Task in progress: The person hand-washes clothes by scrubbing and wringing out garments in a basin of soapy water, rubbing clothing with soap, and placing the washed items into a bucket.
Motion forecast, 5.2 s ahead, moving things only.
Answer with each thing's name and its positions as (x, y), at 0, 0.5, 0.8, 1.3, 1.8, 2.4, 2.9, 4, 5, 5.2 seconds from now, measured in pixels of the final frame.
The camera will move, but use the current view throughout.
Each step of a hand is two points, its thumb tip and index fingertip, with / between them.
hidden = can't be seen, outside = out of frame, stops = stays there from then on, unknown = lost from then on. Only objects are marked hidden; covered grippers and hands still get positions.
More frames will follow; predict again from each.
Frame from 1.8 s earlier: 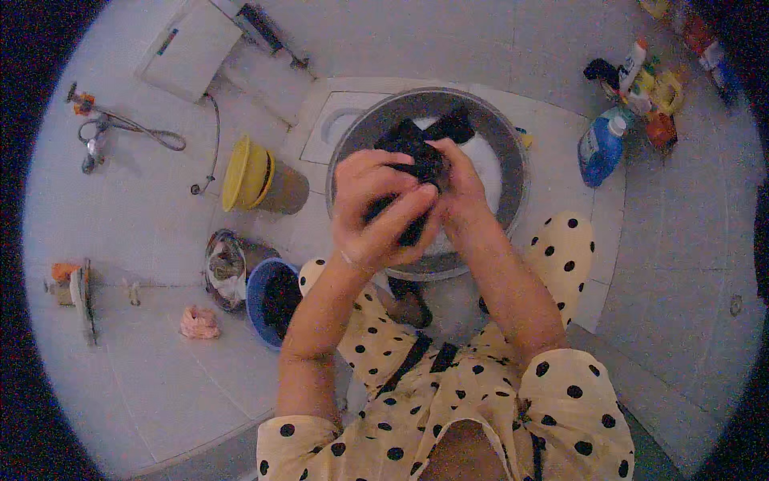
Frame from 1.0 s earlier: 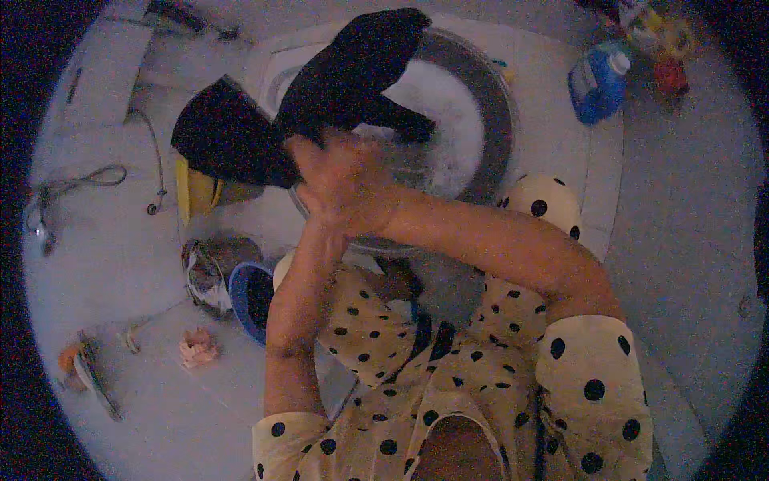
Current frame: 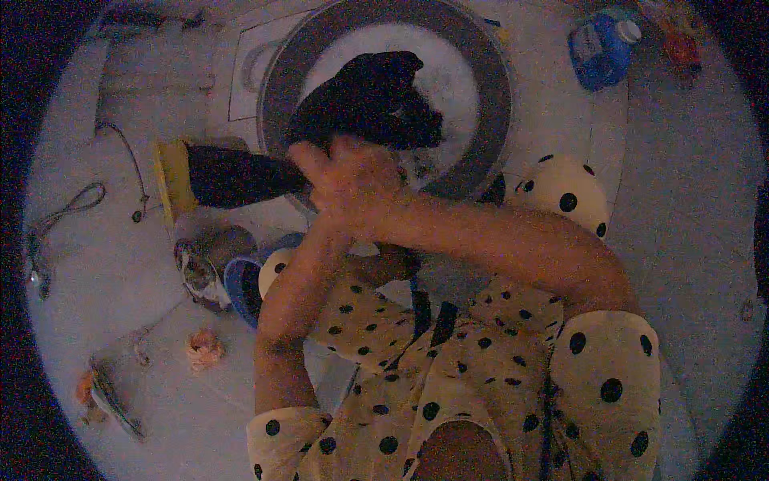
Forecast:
black garment: (342, 120) (371, 139) (354, 160) (327, 173) (315, 231) (346, 278) (359, 166) (418, 191) (434, 206) (417, 198)
left hand: (345, 138)/(376, 129) (340, 144)/(373, 126) (271, 121)/(334, 107) (244, 91)/(292, 73) (319, 213)/(340, 206) (274, 141)/(283, 127) (240, 172)/(240, 82) (383, 174)/(373, 97) (416, 180)/(415, 158) (326, 171)/(338, 162)
right hand: (317, 184)/(303, 145) (328, 94)/(362, 52) (305, 75)/(305, 61) (328, 187)/(323, 125) (338, 302)/(297, 241) (386, 316)/(338, 284) (410, 123)/(379, 151) (385, 125)/(368, 124) (413, 119)/(394, 128) (408, 121)/(384, 135)

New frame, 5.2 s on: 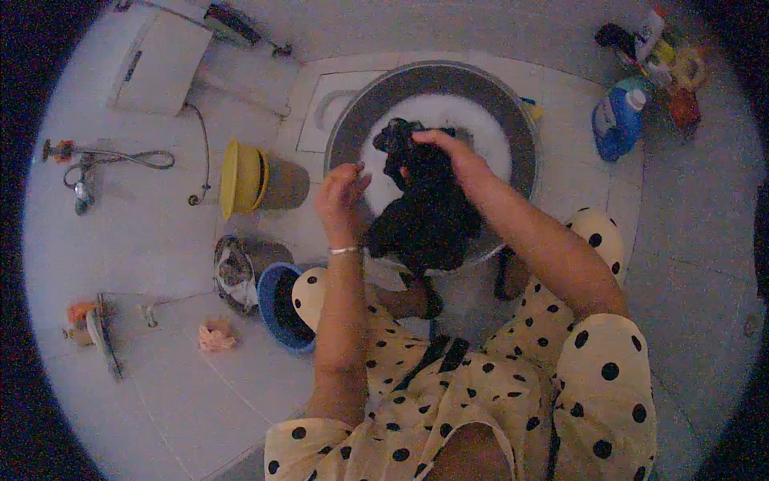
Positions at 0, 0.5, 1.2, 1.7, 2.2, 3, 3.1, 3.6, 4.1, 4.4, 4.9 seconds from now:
black garment: (423, 202) (404, 212) (379, 150) (388, 208) (395, 222) (422, 243) (429, 235) (378, 220) (425, 230) (434, 242) (413, 244)
left hand: (353, 175)/(364, 172) (310, 153)/(343, 102) (381, 153)/(365, 156) (351, 143)/(368, 153) (334, 130)/(357, 129) (400, 189)/(389, 182) (375, 173)/(384, 170) (340, 186)/(358, 166) (408, 192)/(392, 177) (369, 177)/(375, 156) (336, 162)/(351, 143)
right hand: (419, 131)/(402, 146) (410, 148)/(385, 169) (364, 204)/(386, 186) (364, 179)/(373, 170) (377, 178)/(372, 190) (393, 209)/(395, 216) (399, 197)/(401, 209) (401, 212)/(381, 243) (412, 254)/(420, 208) (438, 210)/(427, 205) (435, 231)/(413, 232)

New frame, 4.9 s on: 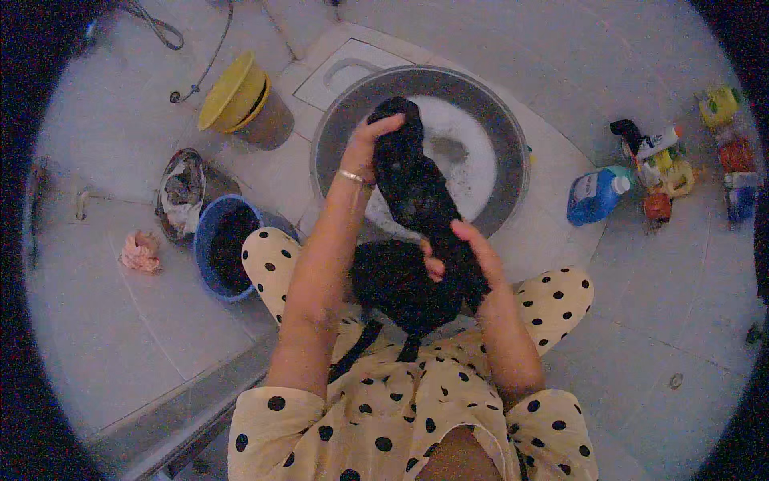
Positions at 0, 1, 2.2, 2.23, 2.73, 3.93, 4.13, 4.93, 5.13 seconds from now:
black garment: (423, 222) (415, 214) (517, 146) (519, 143) (453, 146) (428, 183) (427, 185) (432, 185) (446, 182)
left hand: (387, 114)/(401, 106) (469, 142)/(482, 111) (401, 160)/(392, 165) (404, 156)/(396, 161) (419, 180)/(426, 183) (368, 262)/(382, 243) (363, 266)/(376, 246) (391, 223)/(414, 224) (438, 230)/(445, 230)
right hand: (457, 218)/(428, 212) (407, 226)/(418, 209) (511, 150)/(497, 133) (511, 146)/(503, 128) (380, 230)/(387, 196) (398, 219)/(420, 183) (398, 215)/(421, 190) (399, 220)/(413, 193) (419, 202)/(431, 194)

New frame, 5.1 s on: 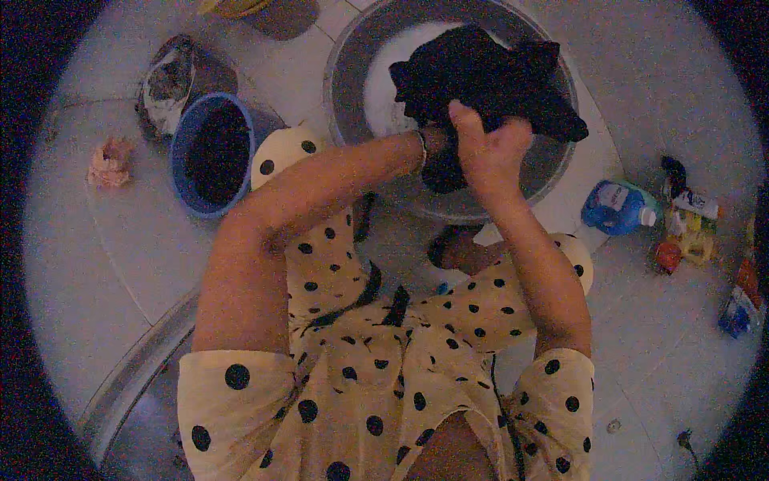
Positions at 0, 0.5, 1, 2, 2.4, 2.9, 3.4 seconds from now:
black garment: (476, 87) (516, 80) (496, 77) (532, 238) (501, 187) (462, 200) (576, 216)
left hand: (454, 139)/(461, 140) (468, 56)/(490, 58) (493, 138)/(479, 79) (502, 332)/(634, 272) (546, 219)/(555, 176) (515, 313)/(553, 318) (559, 205)/(553, 103)
right hand: (451, 102)/(462, 95) (518, 67)/(532, 76) (541, 109)/(513, 96) (462, 198)/(488, 147) (455, 177)/(487, 146) (499, 178)/(482, 158) (724, 203)/(719, 163)

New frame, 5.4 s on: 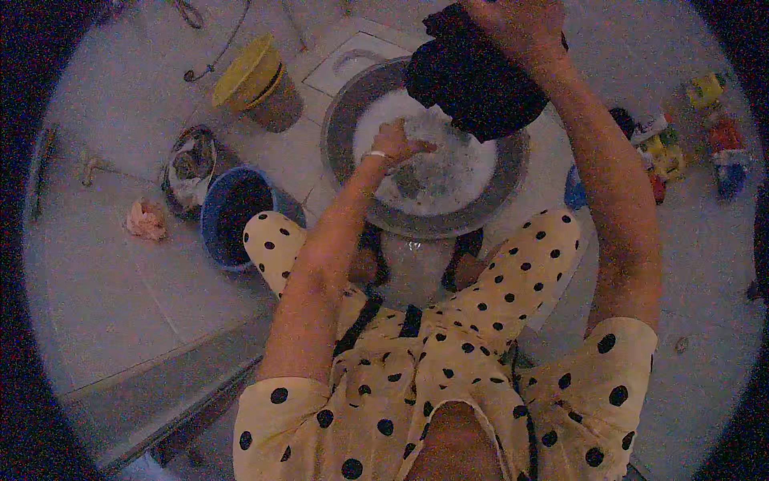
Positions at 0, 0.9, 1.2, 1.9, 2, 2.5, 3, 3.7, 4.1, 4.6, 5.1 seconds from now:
black garment: (475, 82) (493, 99) (483, 52) (475, 109) (452, 101) (213, 176) (263, 228) (270, 226) (244, 246) (267, 221) (267, 221)
small pink garment: (147, 219) (147, 219) (147, 219) (147, 219) (147, 219) (147, 219) (147, 219) (147, 219) (88, 246) (123, 182) (440, 100)
left hand: (455, 151)/(453, 116) (430, 87)/(464, 80) (438, 93)/(468, 84) (389, 99)/(411, 86) (371, 89)/(394, 72) (214, 210)/(179, 195) (303, 233)/(270, 219) (276, 221)/(267, 229) (186, 210)/(166, 210) (228, 166)/(230, 162) (359, 102)/(364, 100)
right hand: (503, 2)/(521, 12) (584, 52)/(568, 40) (572, 12)/outside (560, 92)/(541, 76) (521, 96)/(499, 84) (292, 122)/(279, 119) (309, 223)/(311, 201) (290, 222)/(280, 192) (263, 230)/(256, 200) (231, 124)/(218, 140) (452, 102)/(451, 100)

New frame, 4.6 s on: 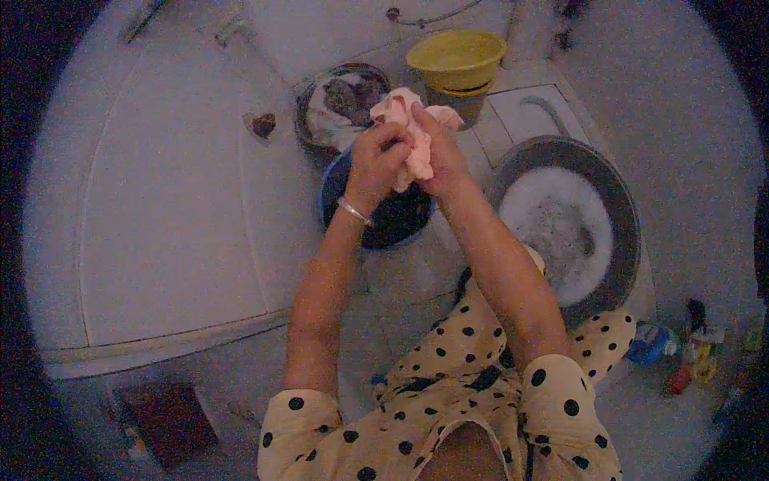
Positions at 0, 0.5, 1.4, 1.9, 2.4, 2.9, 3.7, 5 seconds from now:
small pink garment: (410, 132) (580, 206) (528, 254) (526, 251) (538, 231) (555, 273) (587, 303) (589, 296)
left hand: (400, 138)/(403, 135) (525, 154)/(529, 154) (486, 230)/(494, 216) (499, 242)/(510, 229) (523, 259)/(528, 250) (548, 260)/(545, 256) (567, 298)/(579, 293) (563, 323)/(571, 313)
right hand: (424, 105)/(398, 107) (586, 196)/(585, 192) (521, 269)/(534, 269) (522, 268)/(532, 267) (540, 260)/(525, 254) (555, 279)/(552, 273) (571, 306)/(567, 290) (567, 301)/(568, 295)

